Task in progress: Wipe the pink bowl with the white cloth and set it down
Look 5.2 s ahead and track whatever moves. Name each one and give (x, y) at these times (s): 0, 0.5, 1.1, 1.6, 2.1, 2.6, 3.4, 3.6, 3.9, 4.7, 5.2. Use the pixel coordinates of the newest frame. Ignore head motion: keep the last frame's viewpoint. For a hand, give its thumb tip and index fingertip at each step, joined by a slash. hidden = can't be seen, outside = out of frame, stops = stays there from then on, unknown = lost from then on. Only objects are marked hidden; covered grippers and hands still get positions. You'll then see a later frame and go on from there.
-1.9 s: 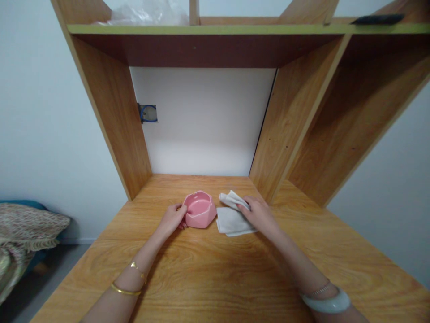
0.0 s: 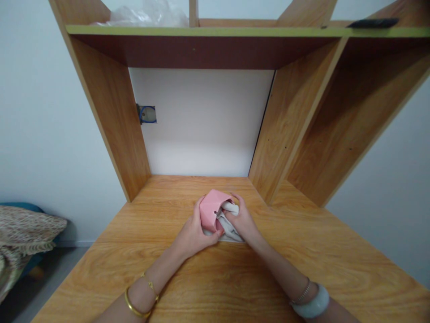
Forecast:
pink faceted bowl: (215, 210) (215, 216) (215, 221) (214, 220) (214, 215) (216, 224) (217, 213) (214, 215) (216, 223) (218, 207) (214, 217)
white cloth: (229, 223) (228, 224) (231, 225) (231, 226) (229, 226) (231, 226) (231, 230) (231, 232) (231, 230) (230, 230) (231, 234)
left hand: (221, 232)/(204, 196) (219, 236)/(205, 201) (217, 235)/(205, 200) (217, 230)/(203, 198) (218, 231)/(203, 199) (215, 233)/(206, 201) (221, 234)/(202, 200) (217, 231)/(202, 199) (214, 239)/(207, 200) (218, 230)/(198, 196) (215, 236)/(204, 200)
right hand: (225, 211)/(230, 194) (227, 215)/(232, 195) (229, 213)/(235, 190) (228, 216)/(229, 197) (229, 214)/(233, 195) (229, 212)/(235, 190) (232, 212)/(235, 192) (228, 213)/(233, 194) (228, 214)/(235, 189) (234, 211)/(234, 191) (227, 212)/(235, 191)

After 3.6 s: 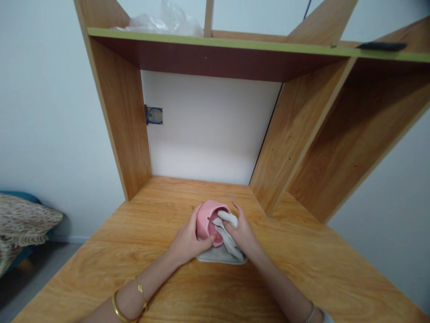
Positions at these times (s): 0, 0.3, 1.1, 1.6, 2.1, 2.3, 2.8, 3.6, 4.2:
pink faceted bowl: (212, 223) (213, 231) (217, 215) (212, 224) (211, 238) (213, 236) (216, 216) (212, 233) (219, 214)
left hand: (214, 239)/(201, 205) (211, 247)/(206, 206) (215, 238)/(198, 201) (212, 245)/(203, 205) (212, 250)/(207, 211) (214, 245)/(206, 208) (217, 241)/(201, 202) (212, 249)/(210, 209) (216, 240)/(199, 201)

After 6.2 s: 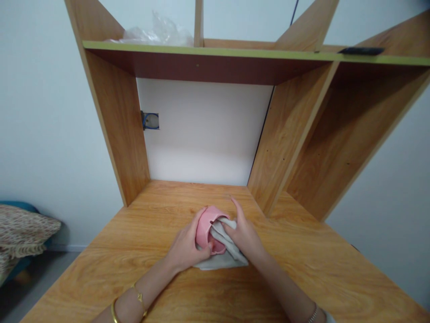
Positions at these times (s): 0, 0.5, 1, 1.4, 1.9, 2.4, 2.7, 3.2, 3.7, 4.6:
pink faceted bowl: (212, 229) (213, 236) (215, 221) (212, 229) (212, 235) (196, 220) (188, 212) (205, 214) (230, 213) (245, 211)
white cloth: (226, 246) (228, 247) (228, 244) (225, 248) (223, 259) (216, 252) (212, 262) (216, 260) (216, 260) (219, 256)
right hand: (225, 223)/(231, 200) (227, 227)/(227, 201) (230, 220)/(233, 200) (225, 223)/(234, 200) (225, 224)/(231, 198) (218, 227)/(226, 203) (210, 241)/(214, 211) (220, 217)/(221, 206) (245, 214)/(240, 204) (225, 221)/(220, 220)

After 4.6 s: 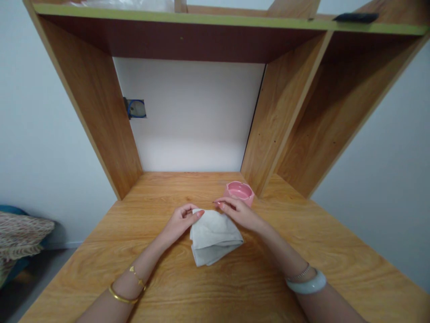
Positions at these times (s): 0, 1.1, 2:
white cloth: (215, 237) (216, 235) (248, 228)
left hand: (204, 215)/(201, 217) (201, 221)/(199, 224) (200, 216)/(195, 223)
right hand: (220, 205)/(215, 205) (223, 209)/(226, 213) (258, 220)/(259, 212)

